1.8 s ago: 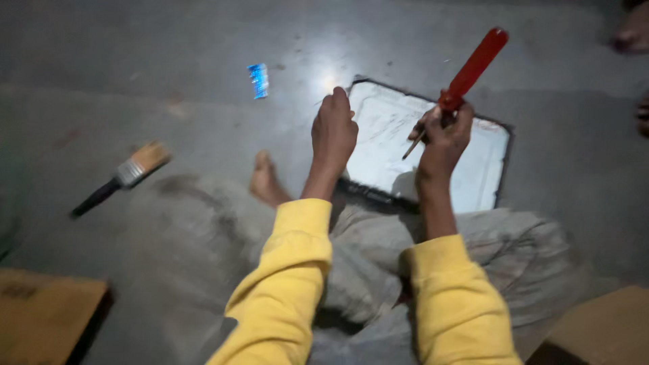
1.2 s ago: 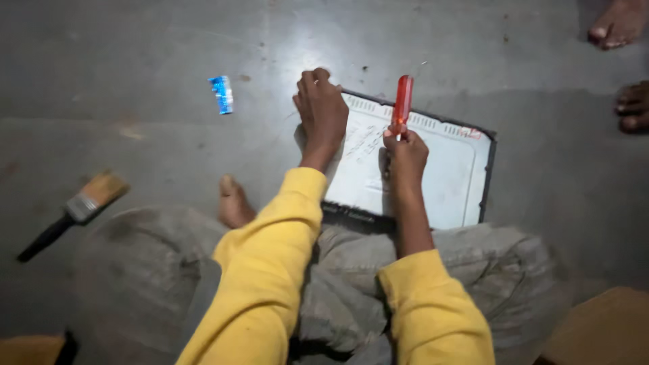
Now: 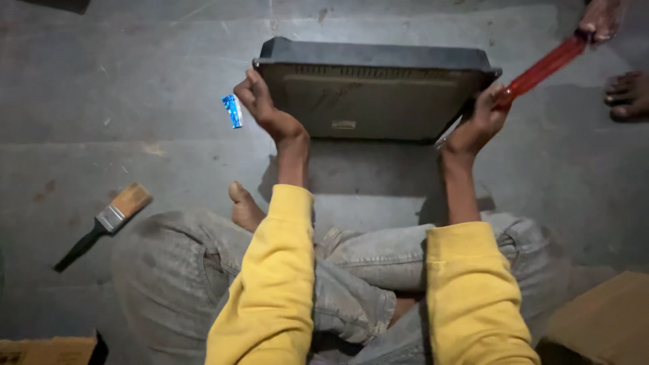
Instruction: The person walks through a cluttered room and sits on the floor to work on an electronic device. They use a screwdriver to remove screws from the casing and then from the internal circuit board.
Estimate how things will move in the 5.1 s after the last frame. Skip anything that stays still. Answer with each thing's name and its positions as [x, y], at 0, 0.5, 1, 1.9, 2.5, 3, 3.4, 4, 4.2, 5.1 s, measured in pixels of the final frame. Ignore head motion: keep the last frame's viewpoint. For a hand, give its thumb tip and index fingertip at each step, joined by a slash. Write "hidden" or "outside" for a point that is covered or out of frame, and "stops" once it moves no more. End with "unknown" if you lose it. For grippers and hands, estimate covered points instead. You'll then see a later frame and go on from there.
red-handled screwdriver: [512, 91] [508, 163] [507, 182] [511, 79] [487, 83] [502, 78] [517, 73] [478, 58] [481, 63] [420, 81]
gray metal cover plate: [373, 103] [369, 181] [377, 192] [371, 113] [374, 128] [371, 118] [254, 64] [260, 57] [270, 66] [275, 57]
black device casing with circuit board: [373, 86] [372, 133] [374, 142] [382, 89] [360, 150] stops
left hand: [246, 79]/[258, 82] [261, 149]/[259, 135] [264, 168]/[252, 149] [284, 46]/[287, 48] [282, 61]/[270, 72] [213, 136]/[197, 87] [193, 82]/[168, 86] [256, 72]/[246, 72] [270, 74]/[266, 83] [381, 131]/[391, 108]
right hand: [495, 88]/[490, 89] [505, 152]/[500, 145] [500, 171]/[504, 162] [499, 66]/[482, 71] [485, 72]/[473, 77] outside/[624, 72] [487, 83]/[473, 94] [469, 81]/[469, 85] [474, 76]/[473, 75] [398, 88]/[408, 80]

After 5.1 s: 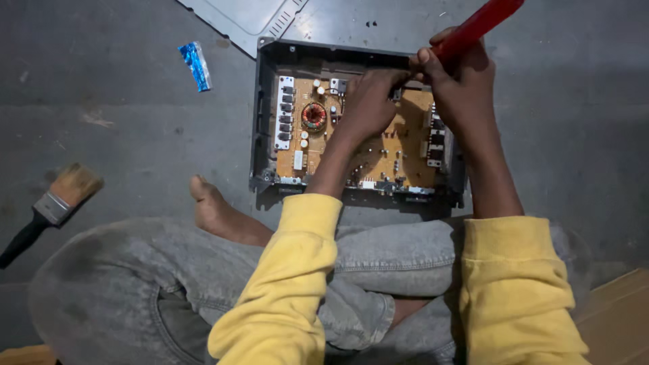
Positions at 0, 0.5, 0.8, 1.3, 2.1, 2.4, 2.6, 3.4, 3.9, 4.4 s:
red-handled screwdriver: [456, 43] [439, 53] [452, 44] [453, 43] [440, 39] [448, 58] [450, 39] [461, 34] [550, 26] [425, 24]
left hand: [391, 104]/[406, 73] [394, 91]/[403, 77] [403, 90]/[416, 69] [402, 85]/[411, 74] [413, 72]/[415, 58] [411, 80]/[424, 59] [408, 69]/[415, 59] [395, 92]/[397, 76] [398, 71]/[393, 64] [351, 79]/[370, 68]
right hand: [423, 52]/[438, 39] [403, 55]/[430, 45] outside/[485, 7] outside/[483, 11] outside [527, 9]/[490, 10] [461, 53]/[460, 44] [415, 67]/[422, 57] [468, 42]/[473, 40] [389, 65]/[391, 55]

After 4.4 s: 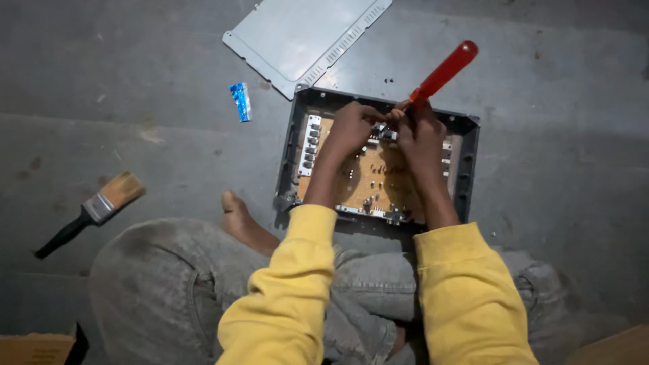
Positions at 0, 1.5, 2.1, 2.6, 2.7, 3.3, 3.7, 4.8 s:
red-handled screwdriver: [431, 84] [395, 103] [402, 95] [412, 92] [409, 94] [395, 91] [420, 84] [465, 111]
left hand: [368, 122]/[384, 115] [379, 128]/[386, 119] [379, 127]/[389, 110] [381, 126]/[387, 114] [379, 123]/[389, 112] [368, 130]/[378, 113] [375, 131]/[377, 121] [377, 125]/[380, 120]
right hand: [401, 113]/[403, 105] [427, 25]/[416, 61] [453, 51]/[420, 60] [393, 96]/[427, 72] [388, 106]/[418, 83] [386, 116]/[392, 104] [388, 114]/[401, 101] [421, 97]/[437, 94]

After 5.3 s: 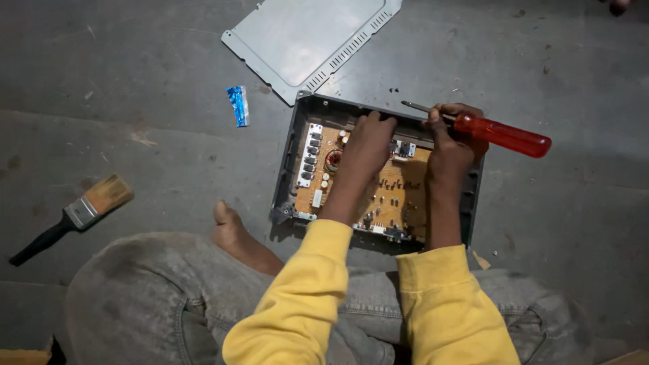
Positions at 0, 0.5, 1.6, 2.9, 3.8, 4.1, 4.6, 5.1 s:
red-handled screwdriver: [479, 128] [476, 126] [425, 115] [364, 99] [356, 87] [365, 91] [369, 110] [378, 97]
left hand: [382, 139]/[390, 125] [387, 144]/[391, 125] [320, 102]/[335, 116] [348, 122]/[346, 129] [352, 124]/[355, 120] [358, 130]/[358, 118] [344, 135]/[348, 126] [356, 131]/[352, 125]
right hand: [432, 109]/[448, 108] [429, 110]/[445, 108] [387, 125]/[395, 121] [385, 28]/[372, 54] [394, 23]/[368, 48] [414, 52]/[384, 56] [349, 117]/[365, 103] [358, 113]/[372, 100]

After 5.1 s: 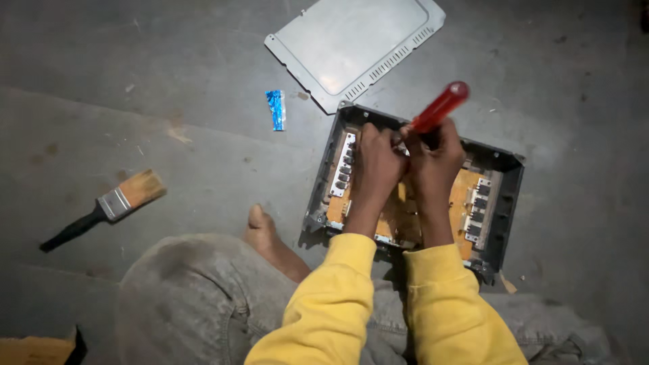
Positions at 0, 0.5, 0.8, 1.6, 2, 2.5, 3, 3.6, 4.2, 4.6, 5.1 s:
red-handled screwdriver: [430, 116] [567, 125] [572, 136] [536, 137] [536, 134] [552, 147] [536, 182] [520, 128] [534, 187] [429, 196] [426, 189]
left hand: [397, 146]/[393, 139] [400, 148]/[391, 142] [397, 149]/[390, 141] [402, 146]/[394, 141] [404, 142]/[398, 139] [429, 78]/[427, 76] [383, 73]/[389, 35] [362, 145]/[364, 132] [388, 165]/[401, 153] [384, 183]/[404, 188] [381, 181]/[398, 184]
right hand: [407, 130]/[423, 118] [496, 119]/[526, 114] [515, 115]/[548, 110] [487, 119]/[513, 116] [487, 119]/[511, 116] [509, 122]/[532, 123] [522, 151]/[529, 156] [482, 140]/[500, 123] [469, 179]/[491, 174] [400, 198]/[410, 189] [398, 196]/[406, 188]

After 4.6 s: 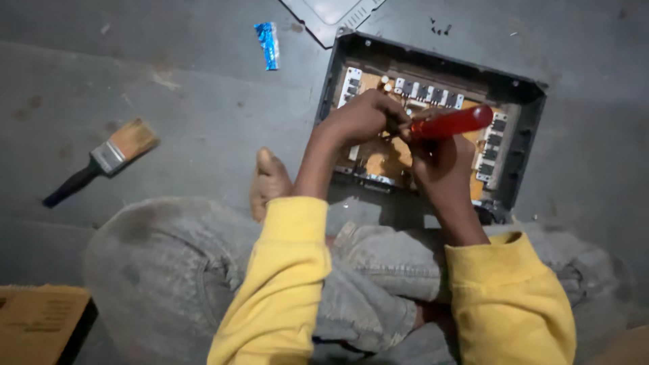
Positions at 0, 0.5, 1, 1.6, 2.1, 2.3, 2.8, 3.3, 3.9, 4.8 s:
red-handled screwdriver: [436, 126] [433, 118] [417, 117] [413, 115] [409, 113] [436, 124] [411, 106] [413, 98] [415, 92] [408, 107]
left hand: [386, 118]/[408, 122] [382, 116]/[402, 119] [382, 132]/[397, 109] [384, 128]/[386, 120] [396, 126]/[397, 113] [398, 125]/[394, 116] [384, 137]/[388, 96] [386, 128]/[376, 93] [375, 124]/[375, 84] [377, 135]/[388, 108]
right hand: [403, 131]/[414, 119] [401, 128]/[410, 119] [390, 129]/[419, 109] [422, 50]/[405, 90] [473, 82]/[427, 79] [400, 132]/[433, 106] [392, 130]/[405, 108] [388, 125]/[404, 110] [388, 128]/[407, 105] [394, 131]/[406, 114]

